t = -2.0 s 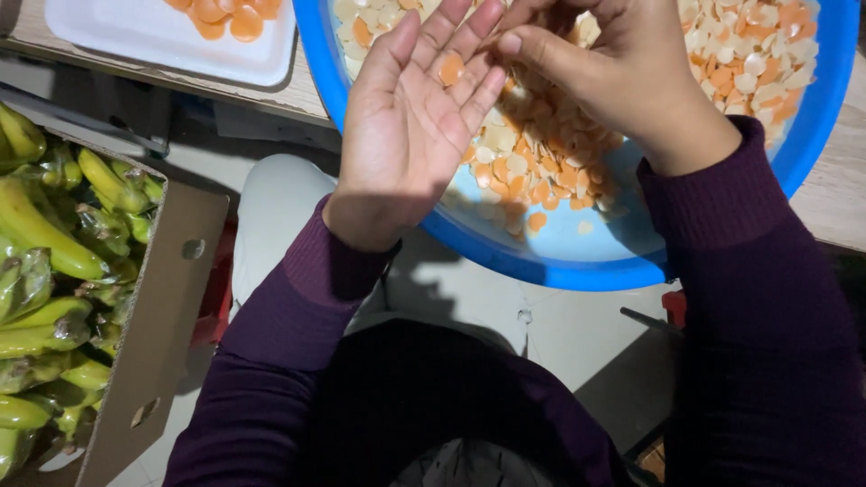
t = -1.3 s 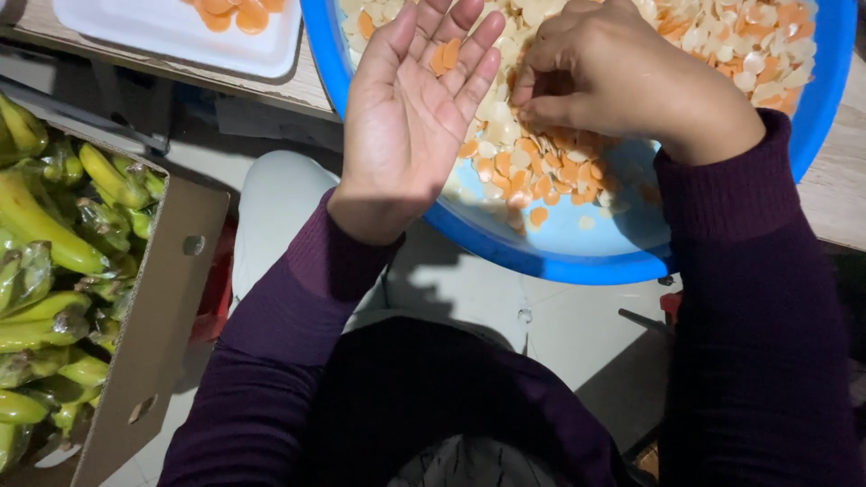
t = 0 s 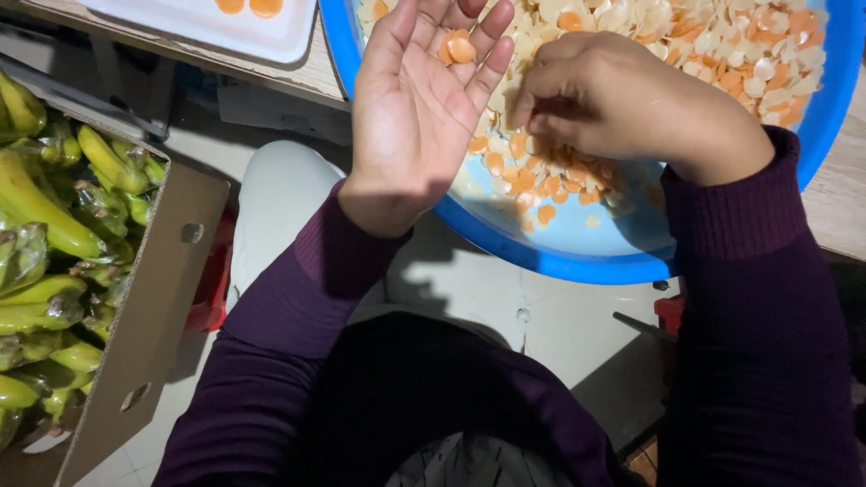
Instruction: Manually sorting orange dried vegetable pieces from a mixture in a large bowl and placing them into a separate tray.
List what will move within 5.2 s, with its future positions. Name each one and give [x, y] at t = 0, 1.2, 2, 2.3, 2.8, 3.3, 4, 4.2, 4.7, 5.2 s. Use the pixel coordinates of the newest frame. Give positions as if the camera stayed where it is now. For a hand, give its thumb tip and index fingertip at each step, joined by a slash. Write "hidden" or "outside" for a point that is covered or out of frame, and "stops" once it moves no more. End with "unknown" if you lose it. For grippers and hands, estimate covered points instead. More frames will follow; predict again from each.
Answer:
handful of orange dried slices: [457, 47] [458, 42] [453, 44] [455, 43] [455, 46] [473, 58] [467, 48] stops
left hand: [410, 4]/outside [408, 5]/outside [404, 6]/outside [405, 5]/outside [407, 5]/outside [430, 5]/outside [416, 2]/outside stops
right hand: [534, 132]/[515, 131] [516, 68]/[526, 78] [487, 182]/[500, 185] [483, 180]/[488, 176] [487, 174]/[498, 169] [499, 107]/[500, 107] [556, 229]/[547, 231] [541, 126]/[520, 128] [530, 135]/[517, 107] [524, 124]/[530, 110]

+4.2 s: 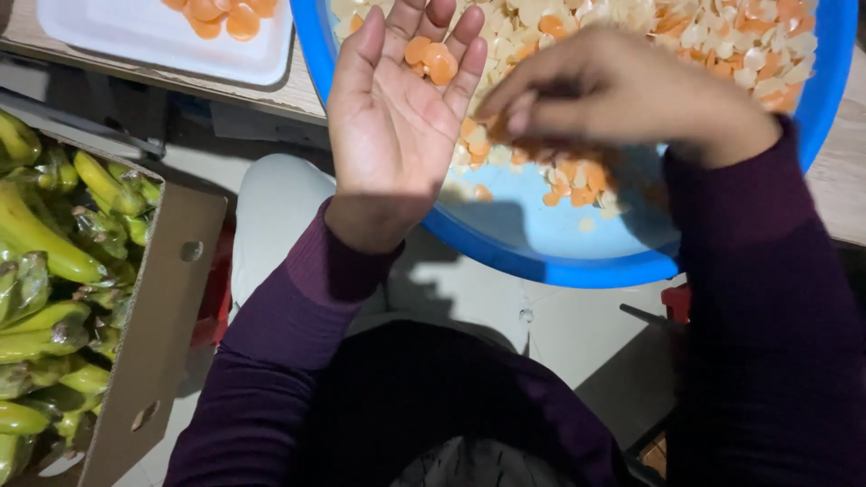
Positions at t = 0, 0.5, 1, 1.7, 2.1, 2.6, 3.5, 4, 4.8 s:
left hand: [372, 16]/outside [372, 18]/outside [379, 16]/outside [355, 20]/outside [347, 22]/outside [347, 22]/outside [358, 17]/outside [369, 17]/outside [378, 20]/outside
right hand: [519, 132]/[498, 134] [509, 140]/[494, 112] [503, 129]/[508, 114] [497, 135]/[499, 134] [472, 135]/[460, 129] [474, 139]/[466, 135] [482, 165]/[488, 148] [497, 101]/[492, 106] [486, 123]/[501, 131]

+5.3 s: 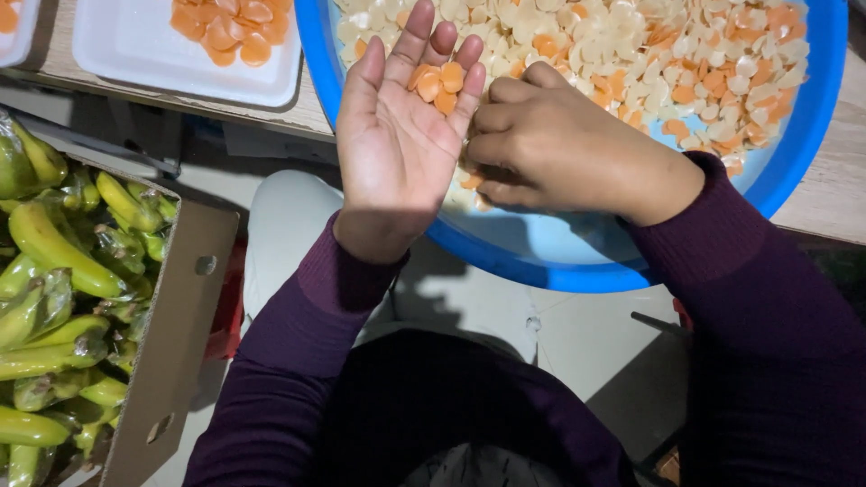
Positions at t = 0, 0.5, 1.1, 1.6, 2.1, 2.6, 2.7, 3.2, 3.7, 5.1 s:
handful of orange dried slices: [437, 85] [462, 94] [451, 79] [453, 82] [452, 81] [450, 82] [450, 82] [476, 90] [479, 90] [455, 76]
left hand: [376, 45]/[424, 13] [403, 45]/[453, 22] [393, 45]/[439, 11] [395, 46]/[441, 14] [394, 45]/[440, 10] [392, 45]/[438, 11] [393, 46]/[436, 11] [428, 41]/[478, 22] [430, 42]/[484, 22] [396, 42]/[448, 5]
right hand: [478, 184]/[484, 172] [497, 106]/[502, 66] [540, 113]/[533, 110] [536, 111]/[527, 96] [515, 113]/[503, 105] [508, 120]/[499, 117] [508, 114]/[502, 109] [518, 41]/[529, 43] [499, 65]/[506, 39] [573, 142]/[565, 147]

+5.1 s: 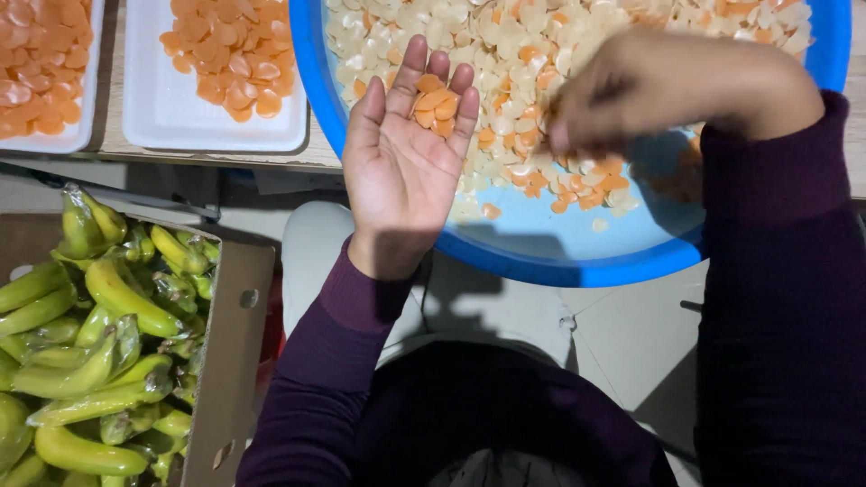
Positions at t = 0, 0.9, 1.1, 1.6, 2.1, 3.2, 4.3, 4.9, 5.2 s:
handful of orange dried slices: [434, 106] [390, 76] [393, 85] [414, 92] [425, 98] [413, 91] [415, 93] [419, 93] [431, 93]
left hand: [376, 85]/[419, 45] [328, 63]/[363, 23] [335, 69]/[366, 28] [359, 69]/[396, 34] [376, 68]/[418, 37] [363, 68]/[400, 33] [365, 68]/[404, 34] [361, 69]/[404, 35] [373, 63]/[418, 37]
right hand: [558, 147]/[554, 152] outside [497, 54]/[489, 47] [498, 44]/[498, 31] [497, 4]/[513, 15] [506, 47]/[508, 34] [491, 53]/[498, 46] [495, 68]/[502, 54] [490, 9]/[483, 7]

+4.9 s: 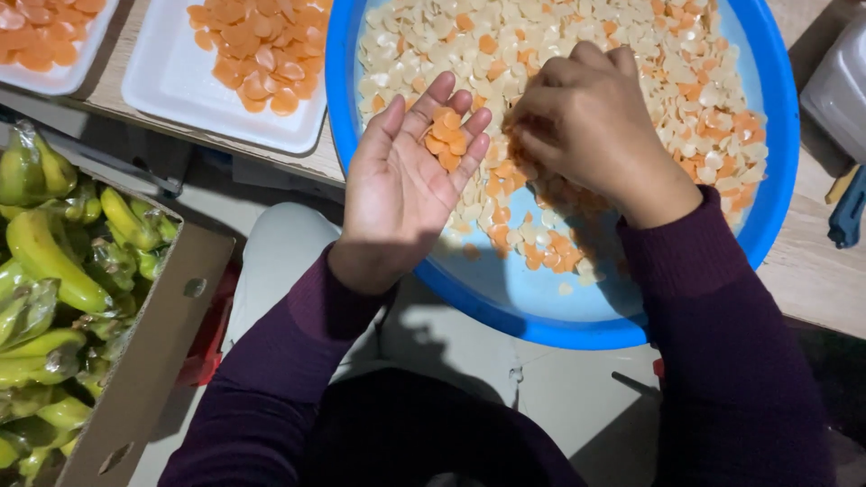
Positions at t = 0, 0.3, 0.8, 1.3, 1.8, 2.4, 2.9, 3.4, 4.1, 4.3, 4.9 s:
handful of orange dried slices: [447, 138] [458, 141] [452, 137] [454, 138] [467, 146] [444, 135] [452, 137] [452, 138] [452, 139] [455, 142] [440, 135]
left hand: [400, 103]/[446, 83] [412, 100]/[457, 88] [408, 102]/[449, 85] [408, 102]/[452, 85] [424, 103]/[474, 96] [399, 103]/[442, 81] [413, 103]/[457, 88] [407, 105]/[451, 86] [408, 104]/[451, 87] [413, 104]/[458, 91] [392, 106]/[435, 81]
right hand: [512, 130]/[521, 120] [526, 82]/[520, 78] [520, 114]/[537, 104] [595, 39]/[591, 57] [516, 94]/[516, 98] [546, 149]/[541, 130] [523, 118]/[521, 118] [523, 143]/[522, 130] [525, 134]/[526, 128] [520, 106]/[529, 110] [519, 166]/[525, 156]

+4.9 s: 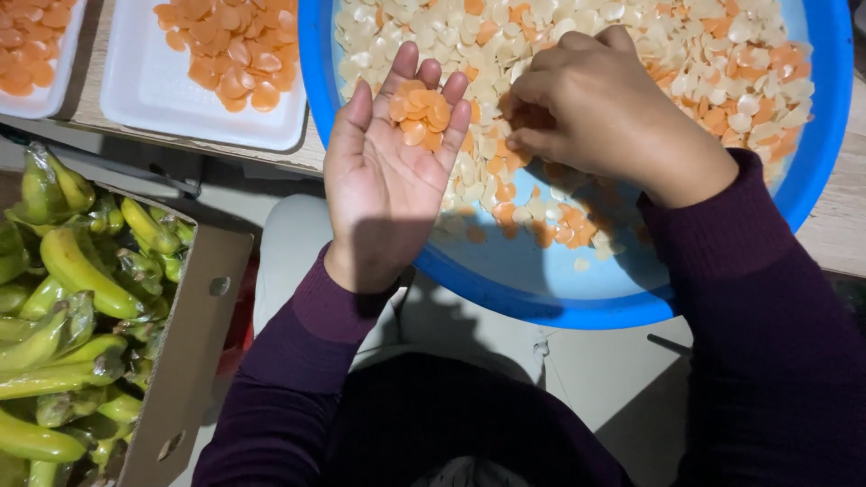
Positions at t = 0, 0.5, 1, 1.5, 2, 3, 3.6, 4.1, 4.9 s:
right hand: [517, 135]/[523, 124] [477, 117]/[479, 94] [472, 83]/[471, 62] [473, 113]/[479, 99] [488, 66]/[477, 73] [500, 127]/[514, 119] [504, 51]/[497, 59] [489, 111]/[491, 120] [493, 145]/[482, 129]

